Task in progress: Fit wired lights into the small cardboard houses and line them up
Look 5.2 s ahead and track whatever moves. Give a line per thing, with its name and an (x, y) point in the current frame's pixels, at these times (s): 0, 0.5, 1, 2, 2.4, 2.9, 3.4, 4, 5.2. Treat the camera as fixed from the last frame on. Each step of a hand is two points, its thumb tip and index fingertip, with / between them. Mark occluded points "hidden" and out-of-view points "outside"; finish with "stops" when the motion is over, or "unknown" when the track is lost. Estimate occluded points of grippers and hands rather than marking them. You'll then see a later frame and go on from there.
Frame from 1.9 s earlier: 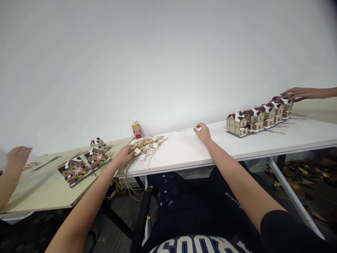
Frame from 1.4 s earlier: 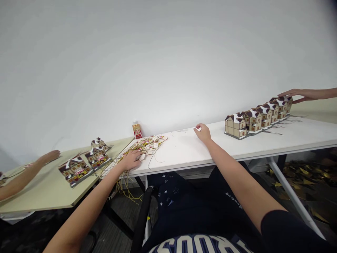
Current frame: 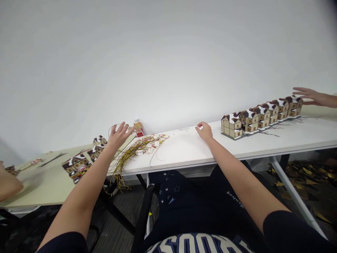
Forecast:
wired light with white tab: (133, 129) (127, 115) (191, 141) (194, 142) (194, 142) (194, 142) (194, 142) (194, 142) (196, 140)
wired light with white tab: hidden hidden hidden (135, 147) (101, 122) (81, 94) (149, 141) hidden hidden
left hand: (128, 132)/(133, 128) (130, 117)/(128, 110) (198, 142)/(189, 140) (136, 150)/(135, 148) (105, 121)/(102, 121) (83, 99)/(75, 93) (151, 143)/(151, 138) (182, 139)/(181, 134) (186, 132)/(189, 131)
right hand: (197, 128)/(198, 127) (197, 128)/(197, 127) (195, 129)/(195, 128) (194, 133)/(194, 132) (194, 132)/(194, 132) (195, 132)/(194, 132) (194, 132)/(194, 132) (201, 124)/(200, 120) unknown

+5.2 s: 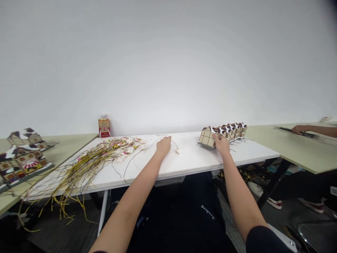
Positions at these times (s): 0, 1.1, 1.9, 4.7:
wired light with white tab: (176, 150) (174, 151) (179, 148) (177, 136)
left hand: (168, 141)/(170, 141) (171, 139)/(172, 132) (175, 143)/(175, 133) unknown

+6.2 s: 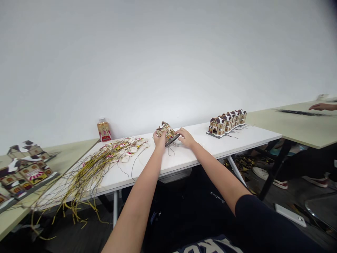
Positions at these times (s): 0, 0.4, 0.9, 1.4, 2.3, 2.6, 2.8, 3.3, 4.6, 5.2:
wired light with white tab: (177, 136) (177, 135) (177, 132) (177, 131) (177, 129) (176, 129) (176, 133) (176, 131) (177, 132) (180, 134)
right hand: (177, 137)/(174, 135) (173, 138)/(174, 134) (176, 137)/(175, 130) (177, 134)/(178, 134) (184, 125)/(187, 128) (187, 123)/(189, 127) (184, 126)/(187, 129) (177, 132)/(179, 130) (178, 133)/(176, 133) (176, 136)/(176, 132)

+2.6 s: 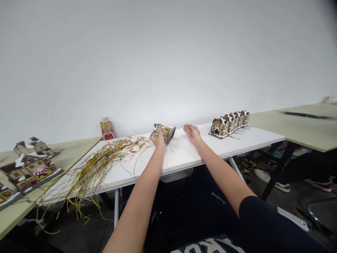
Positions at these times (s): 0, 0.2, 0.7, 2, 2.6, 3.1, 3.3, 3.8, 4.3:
small cardboard house: (165, 132) (165, 132) (167, 131) (170, 132) (171, 132) (172, 133) stops
right hand: (189, 123)/(191, 127) (186, 126)/(189, 129) (180, 132)/(181, 130) (180, 133)/(178, 133) (178, 135)/(178, 131) (177, 134)/(177, 134) (176, 136)/(178, 135) (178, 133)/(179, 135) (177, 133)/(179, 136)

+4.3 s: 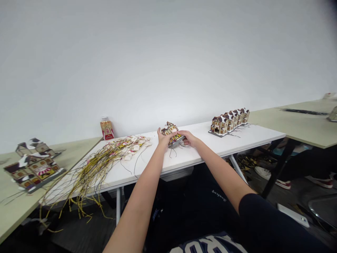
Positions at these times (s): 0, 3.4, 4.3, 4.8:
small cardboard house: (172, 134) (200, 125) (173, 133) (171, 134)
wired light with white tab: hidden (144, 140) (129, 122) (154, 124)
left hand: (176, 132)/(160, 127) (142, 143)/(143, 137) (125, 124)/(125, 125) (148, 120)/(149, 119)
right hand: (177, 132)/(179, 135) (204, 120)/(206, 125) (175, 131)/(176, 129) (173, 126)/(171, 126)

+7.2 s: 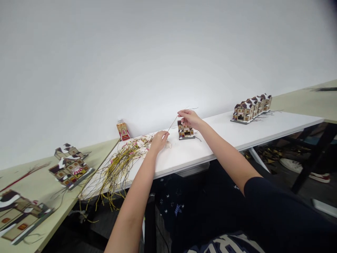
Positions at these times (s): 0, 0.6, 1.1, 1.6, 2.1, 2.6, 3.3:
small cardboard house: (186, 129) (185, 128) (187, 129) (182, 128) (180, 128) (178, 128) (178, 126)
light with thin dark wire: (173, 123) (202, 124) (206, 128) (201, 136) (198, 135) (195, 132) (190, 132)
left hand: (168, 134)/(170, 135) (184, 130)/(175, 120) (190, 134)/(179, 123) (184, 129)/(171, 126) unknown
right hand: (178, 113)/(178, 114) (201, 95)/(198, 96) (191, 103)/(188, 105) (187, 119)/(185, 120) (191, 123)/(190, 124) (192, 125)/(190, 125) (187, 130)/(185, 131)

